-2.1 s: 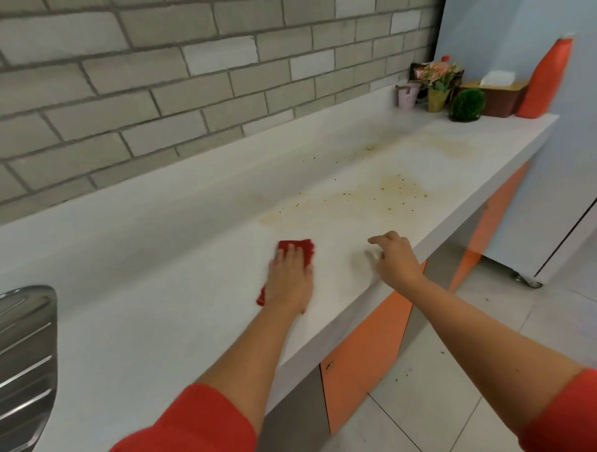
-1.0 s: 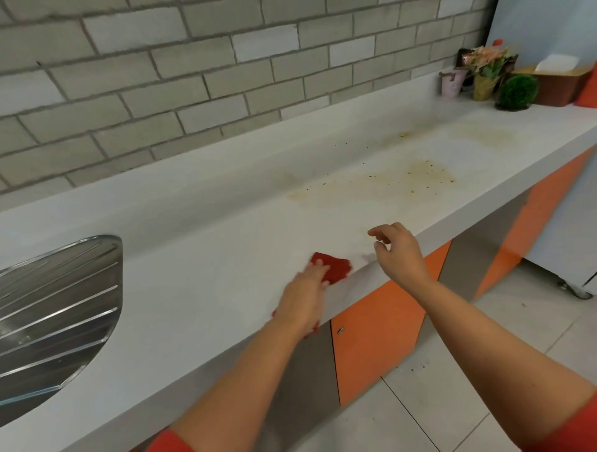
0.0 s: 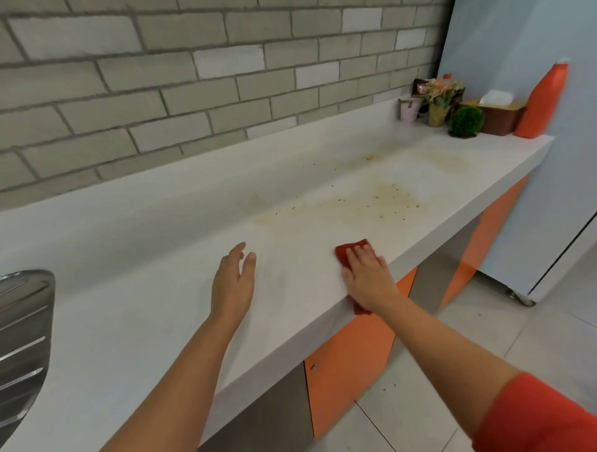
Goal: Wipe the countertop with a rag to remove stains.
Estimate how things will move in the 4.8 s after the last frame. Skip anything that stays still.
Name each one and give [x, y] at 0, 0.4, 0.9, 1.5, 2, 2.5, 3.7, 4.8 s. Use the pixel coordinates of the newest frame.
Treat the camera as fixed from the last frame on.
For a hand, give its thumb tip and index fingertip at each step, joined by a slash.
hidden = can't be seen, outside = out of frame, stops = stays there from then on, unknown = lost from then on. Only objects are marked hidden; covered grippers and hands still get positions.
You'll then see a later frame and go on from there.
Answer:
red rag: [360, 274] [322, 278] [307, 258] [279, 233] [275, 239] [267, 237] [250, 222] [229, 212]
left hand: [249, 252]/[244, 239] [252, 241]/[248, 229] [231, 224]/[225, 216] [223, 208]/[219, 203] [223, 208]/[218, 203] [219, 206]/[215, 202] [209, 200]/[202, 195] [241, 203]/[226, 193]
right hand: [346, 264]/[350, 244] [298, 276]/[299, 255] [284, 251]/[281, 238] [266, 231]/[257, 216] [259, 234]/[252, 219] [249, 234]/[242, 218] [236, 222]/[225, 205] [280, 188]/[270, 184]

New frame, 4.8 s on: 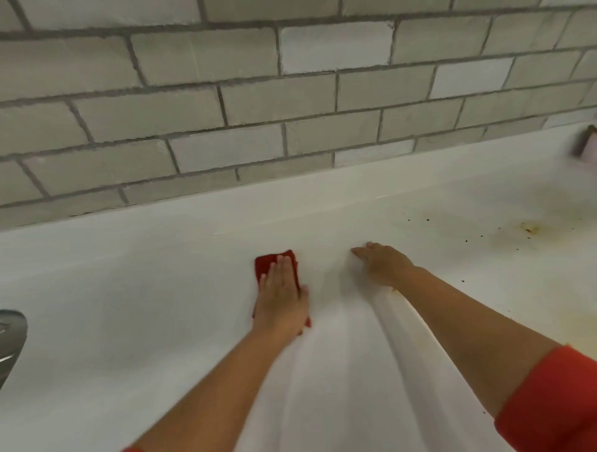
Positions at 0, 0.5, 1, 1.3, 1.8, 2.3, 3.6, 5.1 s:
red rag: [281, 289] [307, 279] [273, 239] [326, 273] [303, 238] [318, 256] [304, 257] [462, 418]
left hand: [301, 280]/[282, 254] [331, 270]/[332, 251] [286, 231]/[285, 215] [343, 270]/[350, 255] [321, 230]/[319, 215] [336, 247]/[337, 233] [325, 249]/[319, 234] [507, 422]/[499, 372]
right hand: [367, 259]/[352, 245] [375, 247]/[355, 235] [384, 251]/[366, 241] [389, 251]/[366, 238] [391, 253]/[369, 242] [446, 280]/[429, 277] [456, 283]/[429, 274] [571, 352]/[528, 330]

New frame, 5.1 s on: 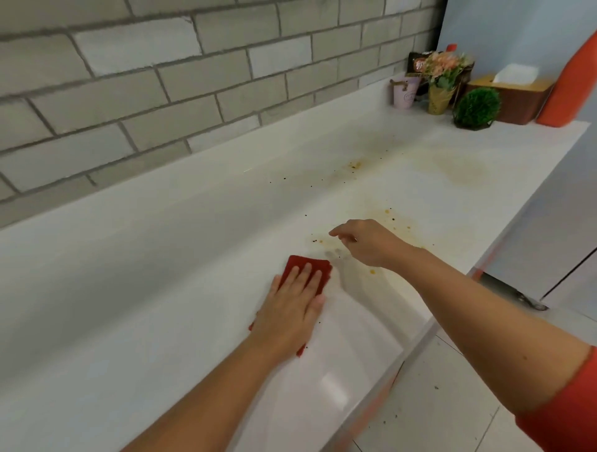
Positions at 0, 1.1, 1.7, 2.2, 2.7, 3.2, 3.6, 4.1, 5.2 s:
red rag: [295, 300] [284, 324] [288, 307] [298, 351] [375, 350] [393, 319] [398, 320] [403, 300] [373, 269]
left hand: [317, 290]/[315, 263] [313, 309]/[294, 283] [315, 290]/[295, 270] [324, 326]/[298, 303] [408, 329]/[379, 296] [427, 295]/[398, 270] [353, 273]/[343, 258] [312, 286]/[295, 270] [287, 290]/[294, 297]
right hand: [347, 234]/[330, 231] [403, 307]/[439, 280] [423, 272]/[460, 300] [429, 269]/[470, 290] [428, 273]/[469, 295] [435, 276]/[445, 285] [378, 308]/[381, 275] [366, 296]/[373, 263] [356, 260]/[349, 237]

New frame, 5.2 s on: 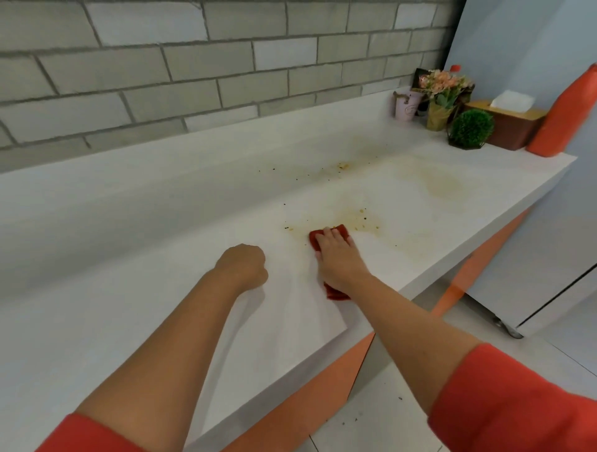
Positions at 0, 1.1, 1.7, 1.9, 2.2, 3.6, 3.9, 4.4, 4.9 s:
red rag: [335, 260] [339, 252] [325, 239] [300, 233] [314, 248] [299, 372] [285, 303] [295, 351] [246, 385]
left hand: [249, 266]/[255, 274] [228, 241]/[231, 225] [227, 245]/[217, 233] [228, 247]/[217, 236] [225, 247]/[216, 240] [221, 244]/[213, 227] [202, 255]/[197, 240] [197, 258]/[194, 242] [205, 262]/[205, 249]
right hand: [319, 249]/[318, 228] [324, 237]/[316, 225] [312, 223]/[301, 214] [283, 222]/[277, 210] [302, 234]/[289, 221] [271, 339]/[249, 346] [273, 288]/[256, 272] [283, 332]/[257, 315] [221, 382]/[208, 357]

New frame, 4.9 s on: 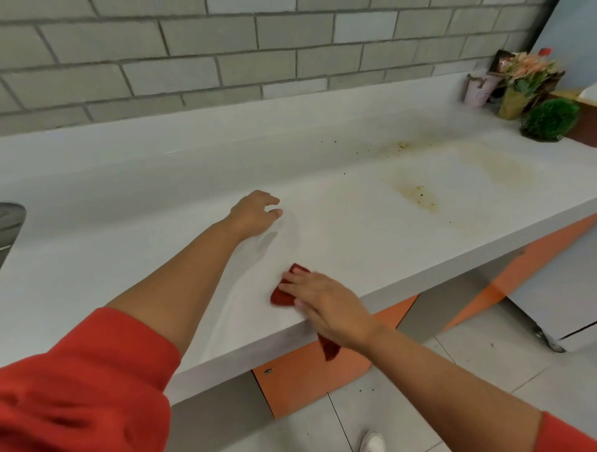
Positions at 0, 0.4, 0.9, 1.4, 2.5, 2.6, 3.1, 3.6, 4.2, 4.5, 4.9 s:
red rag: [310, 306] [353, 227] [321, 232] [297, 202] [358, 258] [300, 245] [325, 230] [349, 218] [371, 208] [327, 188] [452, 245]
left hand: [281, 208]/[279, 199] [297, 195]/[297, 184] [353, 219]/[328, 216] [312, 189]/[294, 177] [359, 251]/[367, 233] [304, 233]/[304, 212] [326, 223]/[330, 202] [349, 214]/[360, 195] [373, 198]/[387, 188] [327, 178]/[329, 164] [454, 233]/[467, 214]
right hand: [293, 297]/[279, 282] [341, 208]/[343, 195] [370, 179]/[356, 181] [363, 191]/[368, 195] [385, 179]/[371, 184] [390, 181]/[376, 187] [396, 180]/[383, 186] [402, 174]/[389, 179] [411, 169]/[400, 171] [423, 165]/[411, 168] [445, 164]/[431, 167]

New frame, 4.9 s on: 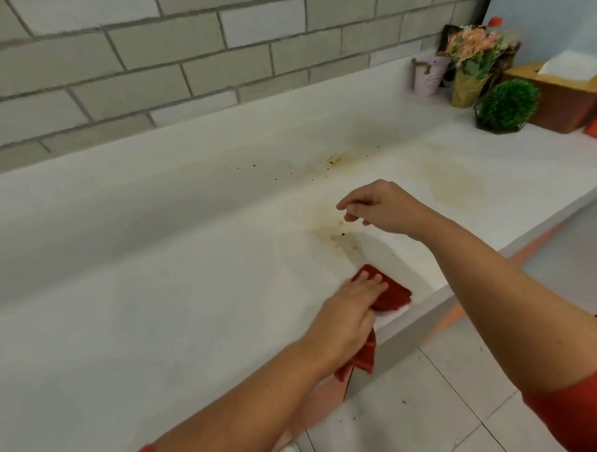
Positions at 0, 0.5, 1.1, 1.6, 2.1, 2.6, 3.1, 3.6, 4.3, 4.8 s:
red rag: [367, 317] [303, 282] [231, 269] [223, 275] [235, 225] [193, 182] [207, 171] [224, 164] [224, 168] [232, 191]
left hand: [367, 300]/[385, 269] [300, 269]/[303, 235] [224, 255]/[231, 231] [235, 255]/[246, 236] [243, 207]/[245, 189] [197, 167]/[190, 160] [203, 159]/[207, 148] [216, 151]/[229, 138] [225, 155]/[226, 147] [233, 174]/[235, 164]
right hand: [352, 203]/[336, 208] [366, 208]/[349, 212] [325, 208]/[311, 214] [270, 201]/[263, 202] [278, 193]/[269, 200] [273, 194]/[276, 202] [269, 199]/[271, 199] [269, 195]/[272, 199] [272, 203]/[271, 206] [346, 177]/[344, 182]

